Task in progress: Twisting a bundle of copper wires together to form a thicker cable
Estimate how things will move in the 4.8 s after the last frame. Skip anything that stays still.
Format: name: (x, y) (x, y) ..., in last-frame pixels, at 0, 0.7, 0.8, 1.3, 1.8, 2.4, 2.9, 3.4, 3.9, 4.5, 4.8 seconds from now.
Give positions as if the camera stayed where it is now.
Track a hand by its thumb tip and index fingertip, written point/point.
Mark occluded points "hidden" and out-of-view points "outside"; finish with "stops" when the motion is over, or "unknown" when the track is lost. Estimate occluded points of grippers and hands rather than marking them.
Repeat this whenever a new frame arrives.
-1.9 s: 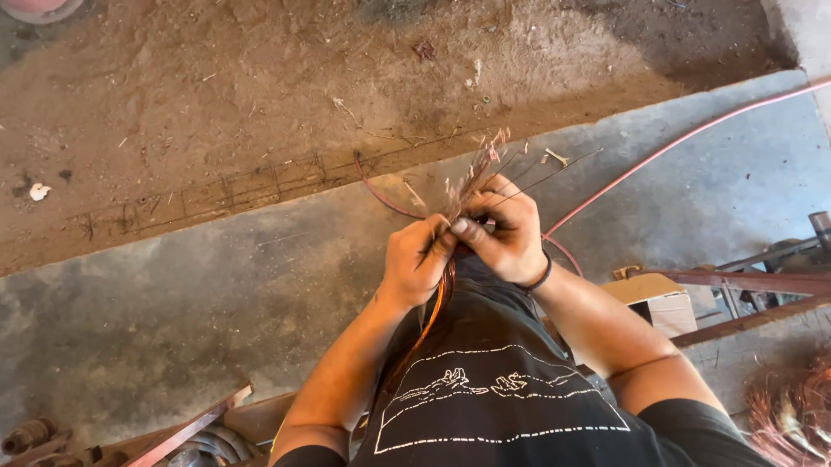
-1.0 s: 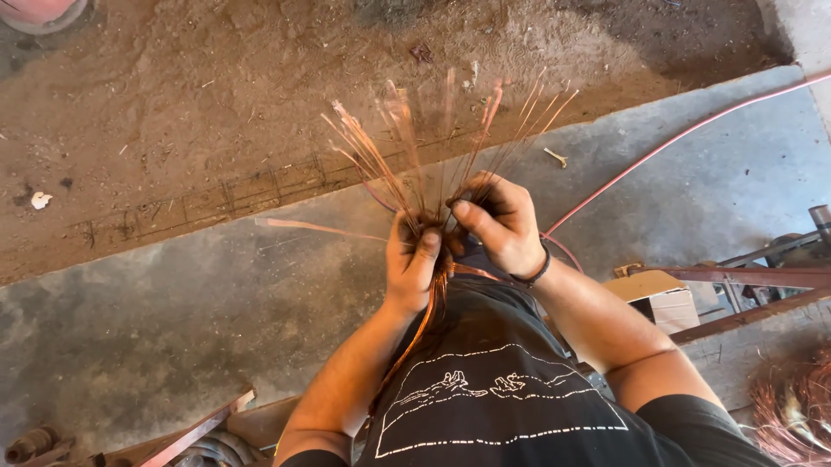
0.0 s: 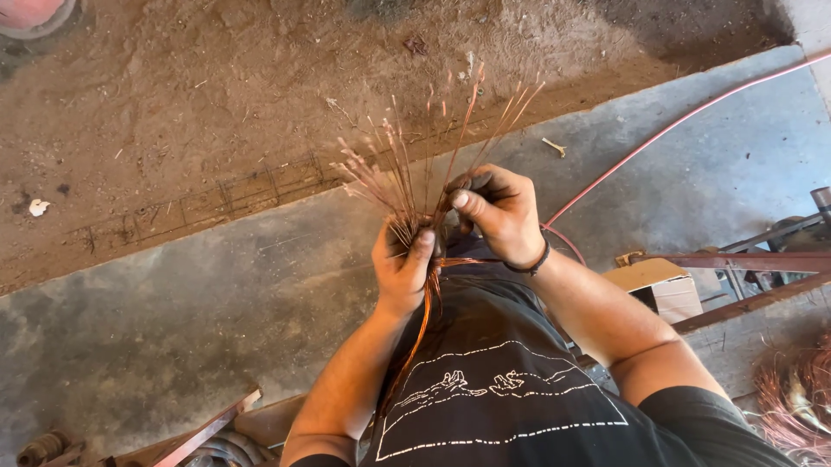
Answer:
right hand: (453, 196)/(456, 197) (455, 186)/(458, 173) (455, 186)/(459, 175) (457, 180)/(460, 180) (435, 194)/(442, 185) (442, 187)/(443, 191) (457, 172)/(455, 166) (457, 159)/(461, 155) (463, 160)/(465, 160) (474, 163)/(465, 145) (446, 178)/(443, 165)

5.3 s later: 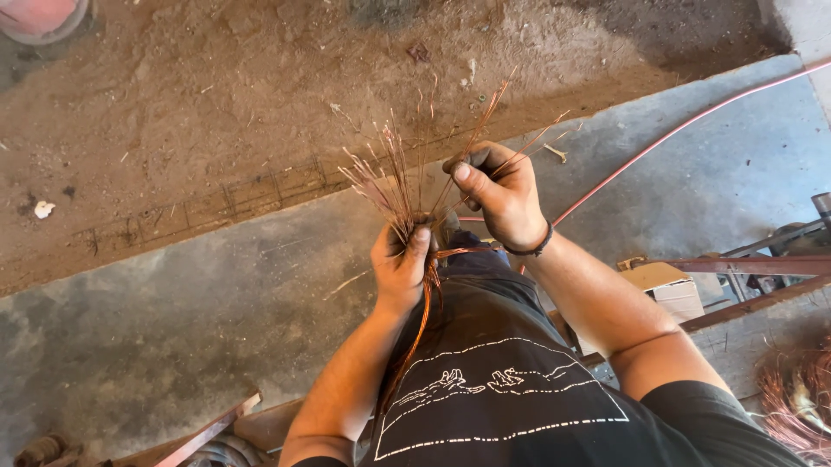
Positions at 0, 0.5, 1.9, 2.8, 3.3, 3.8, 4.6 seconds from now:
right hand: (456, 167)/(460, 173) (471, 170)/(462, 158) (435, 192)/(434, 188) (442, 185)/(439, 174) (439, 182)/(439, 171) (440, 171)/(443, 178) (454, 176)/(453, 173)

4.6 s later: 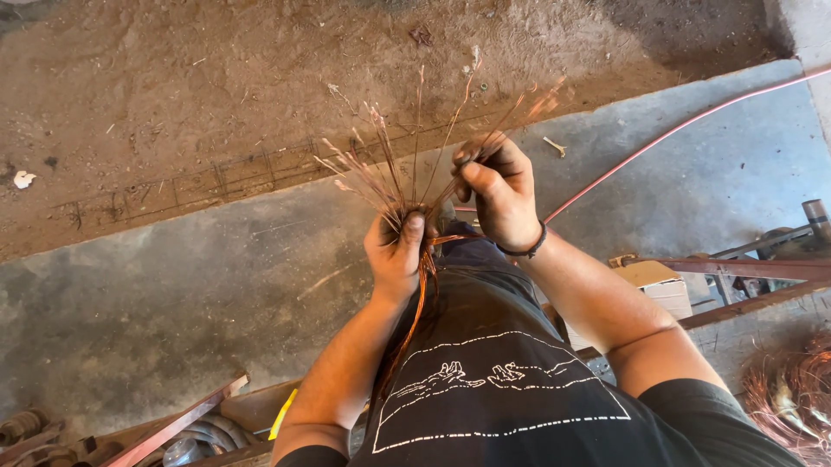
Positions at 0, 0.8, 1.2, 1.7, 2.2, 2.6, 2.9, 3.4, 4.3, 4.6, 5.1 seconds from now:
bundle of copper wires: (409, 213) (413, 216) (415, 217) (406, 215) (401, 197) (404, 210) (397, 253) (390, 246) (385, 252) (381, 245) (372, 241)
left hand: (418, 217)/(426, 218) (420, 224)/(432, 225) (423, 227)/(437, 226) (413, 219)/(433, 215) (417, 196)/(424, 196) (430, 213)/(429, 205) (423, 241)/(424, 235) (412, 231)/(413, 228) (406, 235)/(408, 231) (401, 228)/(401, 223) (392, 225)/(391, 221)
right hand: (465, 166)/(463, 163) (436, 194)/(433, 181) (427, 202)/(427, 188) (435, 199)/(438, 193) (548, 201)/(547, 191) (464, 206)/(469, 205) (460, 272)/(456, 285) (466, 259)/(465, 258) (499, 275)/(498, 310) (492, 262)/(492, 239) (496, 253)/(495, 249)

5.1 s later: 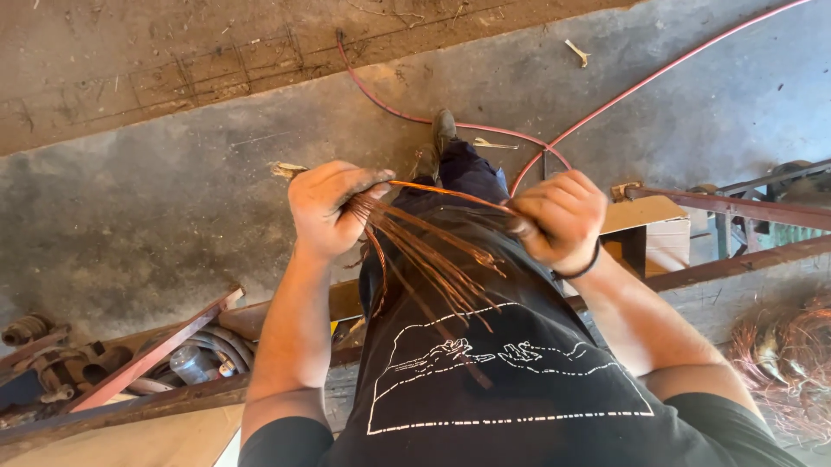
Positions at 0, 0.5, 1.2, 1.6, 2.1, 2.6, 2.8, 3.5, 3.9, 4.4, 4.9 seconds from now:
bundle of copper wires: (364, 202) (360, 202) (367, 194) (355, 195) (363, 168) (442, 188) (431, 197) (427, 209) (429, 205) (435, 203) (429, 205)
left hand: (388, 185)/(387, 179) (386, 190)/(385, 184) (397, 184)/(393, 185) (372, 188)/(375, 157) (387, 162)/(400, 154) (442, 192)/(457, 192) (439, 204)/(455, 195) (431, 210)/(433, 198) (429, 208)/(432, 197) (443, 211)/(439, 196) (432, 212)/(431, 196)
right hand: (513, 224)/(510, 213) (503, 244)/(511, 207) (521, 210)/(530, 186) (529, 156)/(523, 171) (516, 134)/(510, 112) (439, 189)/(449, 184) (450, 191)/(461, 190) (452, 200)/(462, 184) (457, 186)/(463, 180) (459, 166)/(460, 157) (468, 167)/(468, 167)

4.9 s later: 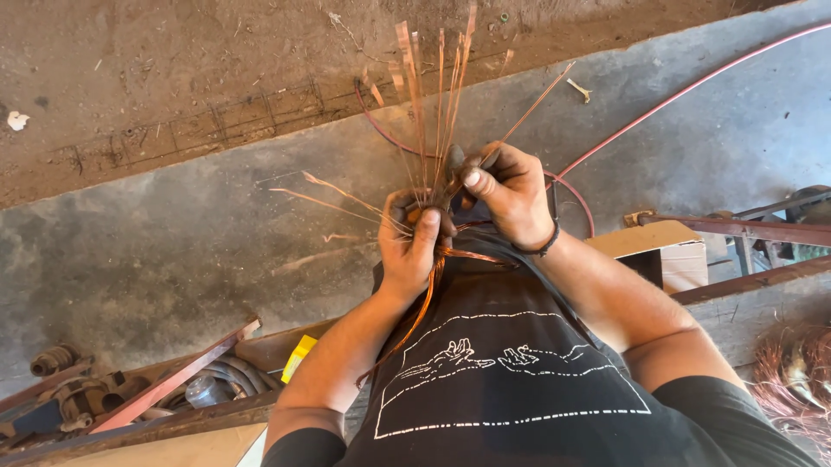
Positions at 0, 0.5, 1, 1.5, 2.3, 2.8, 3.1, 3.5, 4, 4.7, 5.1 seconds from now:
right hand: (466, 174)/(467, 175) (472, 163)/(462, 172) (467, 159)/(457, 153) (495, 153)/(459, 159) (478, 152)/(456, 155) (454, 164)/(458, 161) (456, 164)/(459, 161) (452, 160)/(456, 149) (471, 156)/(470, 144) (448, 171)/(449, 167) (460, 167)/(455, 163)

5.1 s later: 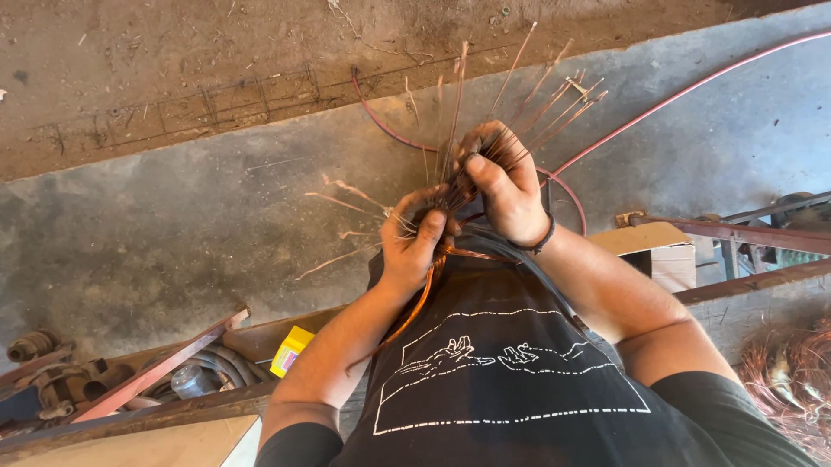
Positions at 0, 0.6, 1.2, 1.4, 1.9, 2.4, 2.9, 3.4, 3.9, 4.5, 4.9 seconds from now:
bundle of copper wires: (435, 209) (430, 211) (399, 205) (389, 205) (389, 198) (379, 207) (376, 209) (364, 206) (367, 210) (368, 200) (362, 205)
left hand: (439, 218)/(442, 195) (437, 206)/(438, 194) (426, 189)/(428, 178) (425, 204)/(430, 196) (414, 183)/(413, 173) (419, 192)/(420, 183) (415, 193)/(413, 184) (391, 195)/(390, 186) (393, 197)/(391, 188) (391, 184)/(386, 181) (354, 178)/(382, 171)
right hand: (470, 161)/(465, 157) (596, 93)/(593, 87) (503, 176)/(496, 185) (490, 243)/(474, 253) (495, 203)/(497, 198) (488, 225)/(489, 212) (502, 243)/(498, 265) (491, 229)/(496, 203) (497, 227)/(498, 211) (518, 198)/(509, 199) (526, 174)/(515, 176)

